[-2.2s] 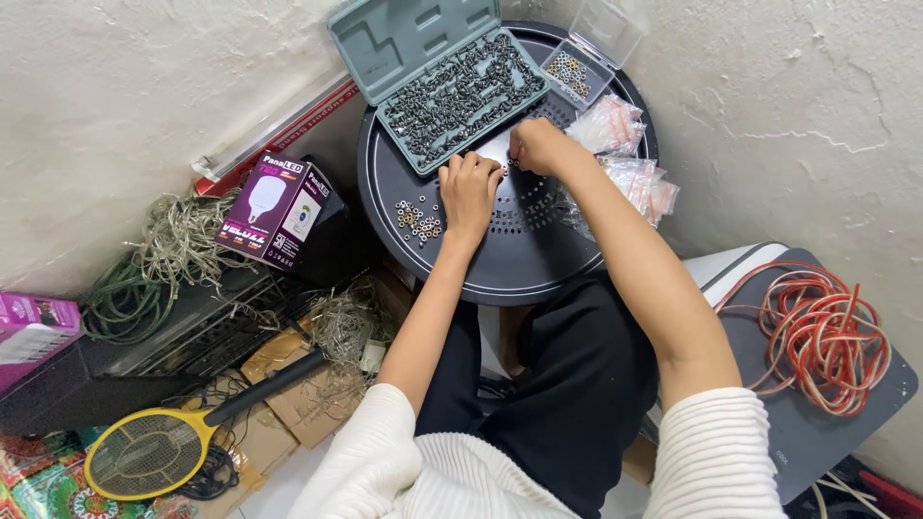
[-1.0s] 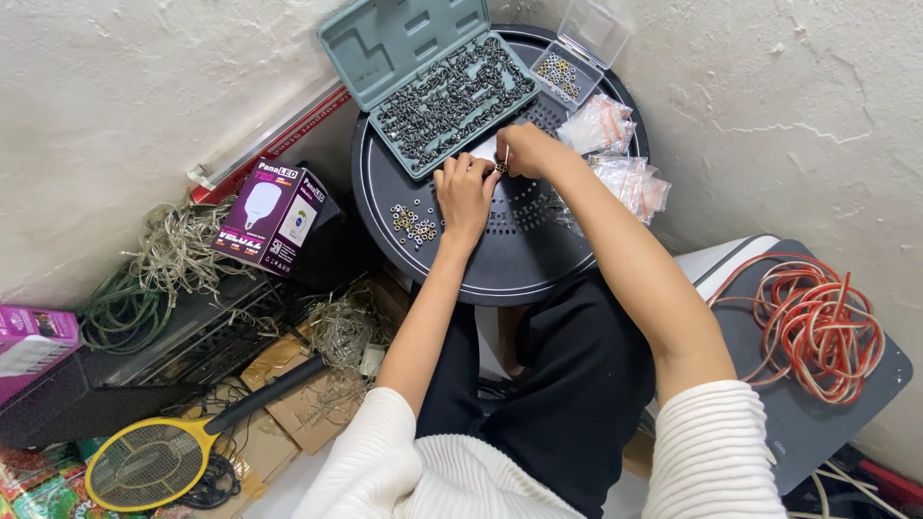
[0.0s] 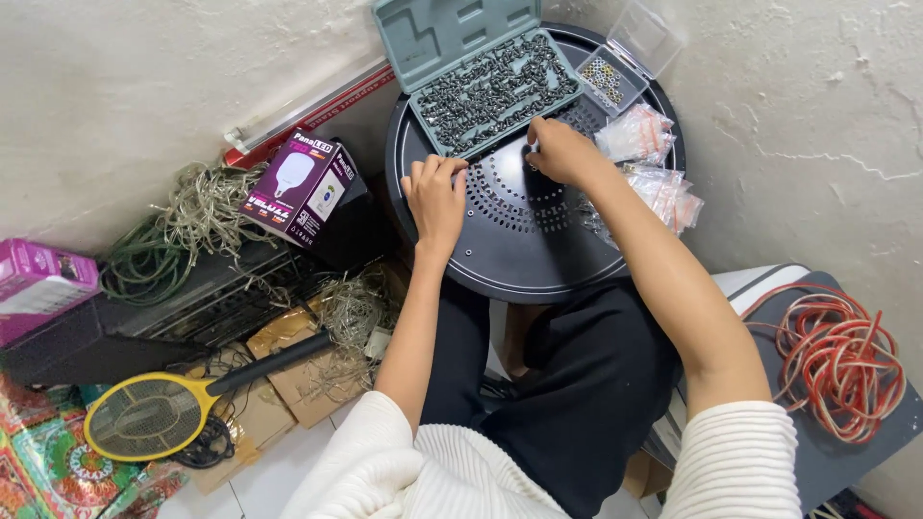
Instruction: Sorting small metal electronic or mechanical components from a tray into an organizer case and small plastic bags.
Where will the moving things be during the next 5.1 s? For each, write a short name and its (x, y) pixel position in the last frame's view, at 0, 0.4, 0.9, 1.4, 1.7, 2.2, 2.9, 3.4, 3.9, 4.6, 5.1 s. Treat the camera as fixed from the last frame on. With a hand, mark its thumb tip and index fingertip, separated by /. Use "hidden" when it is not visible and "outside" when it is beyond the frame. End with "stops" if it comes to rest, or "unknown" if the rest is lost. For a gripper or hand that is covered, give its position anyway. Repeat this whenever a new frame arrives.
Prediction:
left hand: (464, 174)/(466, 170) (434, 193)/(428, 184) (444, 219)/(436, 197) (452, 221)/(437, 190) (458, 220)/(444, 189) (508, 201)/(498, 185) (527, 171)/(523, 170) (528, 173)/(523, 171) (531, 177)/(523, 169) (533, 181)/(526, 173) (536, 184)/(529, 171)
right hand: (531, 157)/(533, 143) (469, 182)/(462, 182) (466, 178)/(464, 180) (471, 172)/(471, 173) (475, 169)/(474, 172) (490, 159)/(490, 161) (547, 149)/(542, 148) (550, 150)/(545, 148) (548, 175)/(537, 162) stops

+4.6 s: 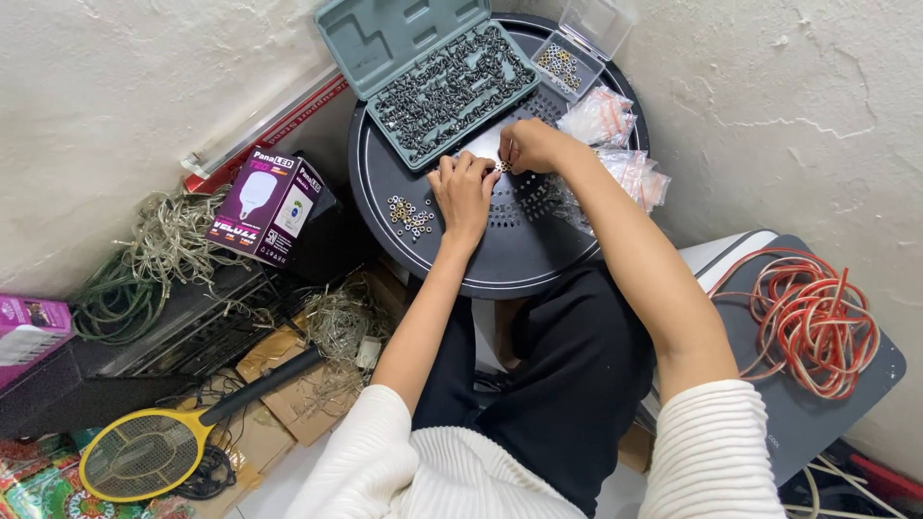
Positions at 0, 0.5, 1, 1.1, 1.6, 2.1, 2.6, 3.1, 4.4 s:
left hand: (500, 176)/(492, 168) (503, 179)/(495, 166) (503, 178)/(498, 168) (503, 179)/(498, 169) (502, 181)/(494, 171) (492, 173)/(486, 171) (417, 187)/(417, 183) (411, 225)/(408, 218) (434, 215)/(427, 209)
right hand: (519, 175)/(508, 161) (519, 175)/(506, 161) (519, 175)/(507, 162) (520, 176)/(507, 162) (520, 176)/(508, 162) (518, 175)/(507, 162) (489, 164)/(490, 151) (449, 208)/(442, 198) (451, 208)/(453, 202)

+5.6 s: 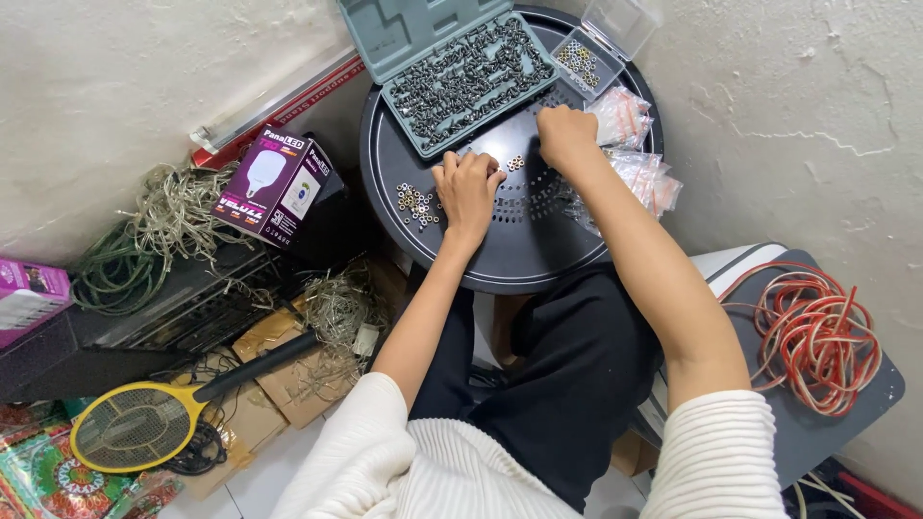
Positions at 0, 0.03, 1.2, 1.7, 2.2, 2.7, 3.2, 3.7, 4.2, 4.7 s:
left hand: (505, 177)/(494, 170) (507, 177)/(496, 169) (512, 174)/(500, 165) (507, 177)/(494, 166) (414, 177)/(407, 169) (406, 186)/(401, 184) (410, 177)/(407, 179) (427, 198)/(420, 186) (467, 200)/(458, 182) (496, 178)/(492, 170)
right hand: (557, 136)/(554, 141) (557, 138)/(553, 141) (530, 168)/(524, 154) (531, 169)/(530, 153) (497, 156)/(498, 150) (441, 198)/(445, 194) (434, 213)/(460, 206) (451, 215)/(478, 200) (486, 185)/(513, 178) (515, 134)/(541, 151)

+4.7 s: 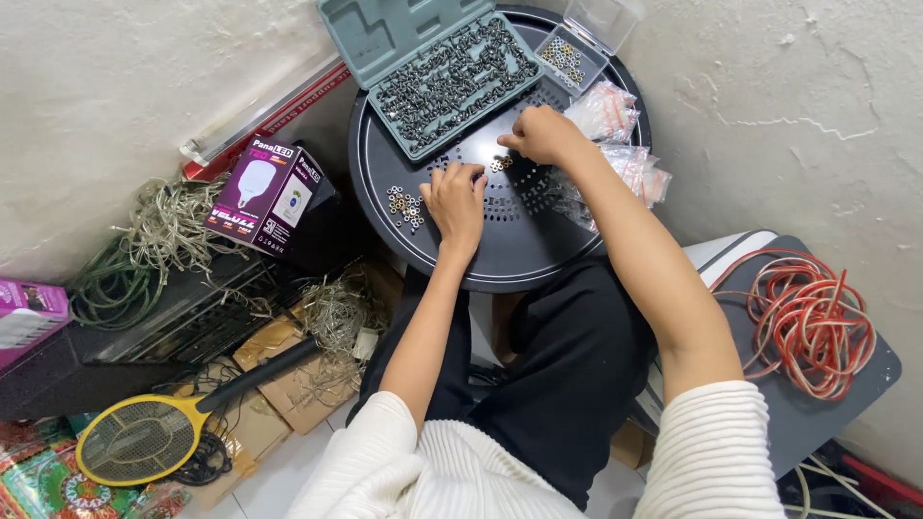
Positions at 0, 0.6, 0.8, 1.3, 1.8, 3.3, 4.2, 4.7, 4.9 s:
small clear plastic zip bag: hidden hidden hidden hidden hidden (612, 99) (516, 110) (501, 132) (501, 133)
left hand: (486, 179)/(482, 171) (480, 175)/(476, 165) (484, 173)/(479, 162) (490, 170)/(484, 162) (497, 171)/(488, 159) (591, 111)/(586, 104) (493, 103)/(484, 90) (505, 121)/(499, 127) (510, 124)/(502, 131)
right hand: (504, 134)/(530, 151) (514, 132)/(531, 147) (515, 133)/(533, 145) (517, 134)/(533, 145) (515, 165)/(513, 146) (622, 107)/(645, 88) (540, 108)/(547, 87) (512, 133)/(513, 128) (513, 128)/(516, 123)

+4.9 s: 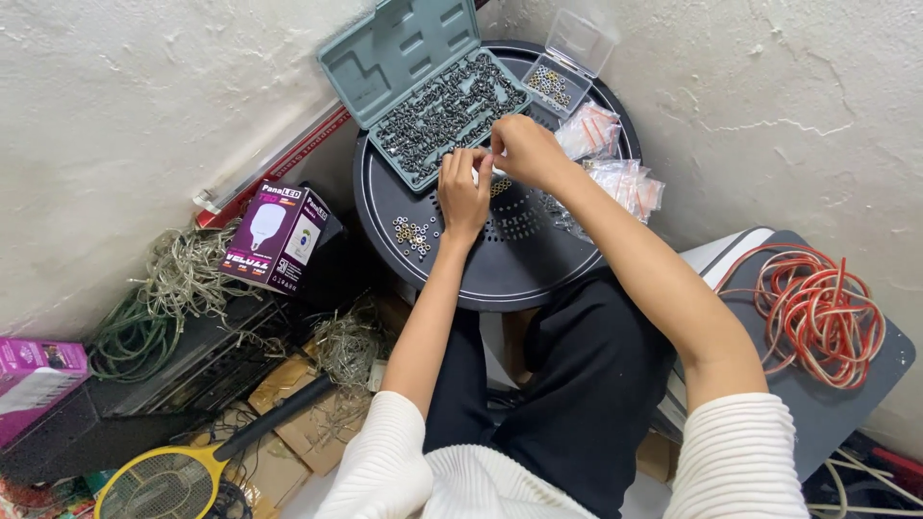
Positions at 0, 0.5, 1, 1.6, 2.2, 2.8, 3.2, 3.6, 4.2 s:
small clear plastic zip bag: (486, 164) (488, 139) (486, 157) (482, 149) (471, 137) (467, 148) (470, 135) (486, 141) (487, 139)
left hand: (494, 156)/(487, 163) (497, 158)/(490, 167) (489, 158)/(486, 167) (481, 165)/(479, 176) (474, 162)/(474, 183) (472, 164)/(474, 181) (467, 161)/(474, 173) (471, 159)/(473, 161) (461, 157)/(455, 144)
right hand: (497, 159)/(500, 154) (501, 158)/(496, 142) (493, 167)/(491, 154) (500, 152)/(490, 142) (479, 146)/(481, 159) (481, 144)/(490, 151) (484, 143)/(491, 147) (506, 140)/(502, 140) (517, 142)/(511, 137)

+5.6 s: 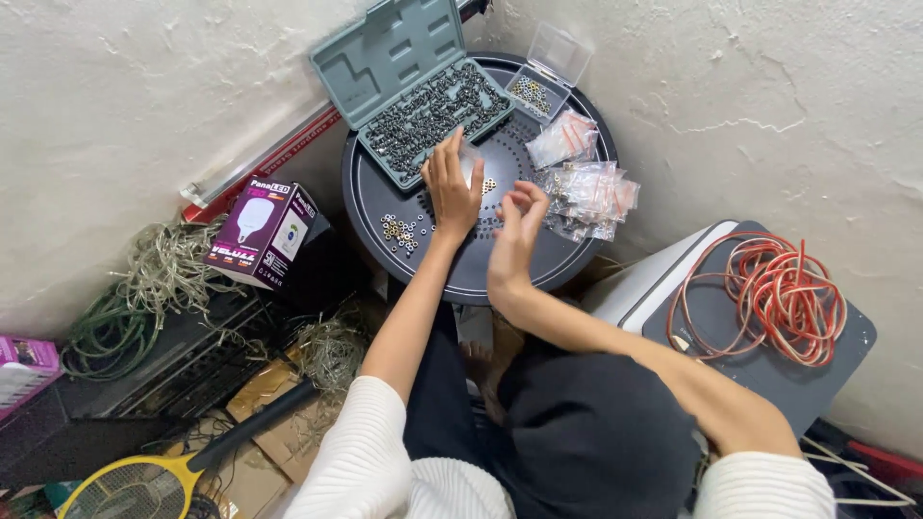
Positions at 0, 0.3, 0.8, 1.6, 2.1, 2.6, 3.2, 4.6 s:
small clear plastic zip bag: (470, 159) (470, 157) (466, 150) (462, 140) (468, 148) (469, 146) (477, 153) (470, 156)
pinch of small metal nuts: hidden hidden hidden hidden (486, 192) (488, 190) (505, 138) hidden
left hand: (484, 158)/(463, 127) (485, 157)/(465, 127) (479, 153)/(462, 125) (478, 138)/(468, 117) (459, 126)/(478, 112) (462, 130)/(482, 117) (476, 144)/(488, 125) (449, 135)/(477, 120)
right hand: (510, 198)/(515, 184) (511, 213)/(513, 203) (485, 146)/(478, 132) (507, 111)/(504, 104) (491, 197)/(495, 187) (494, 195)/(500, 193) (507, 143)/(511, 139) (502, 187)/(498, 181)

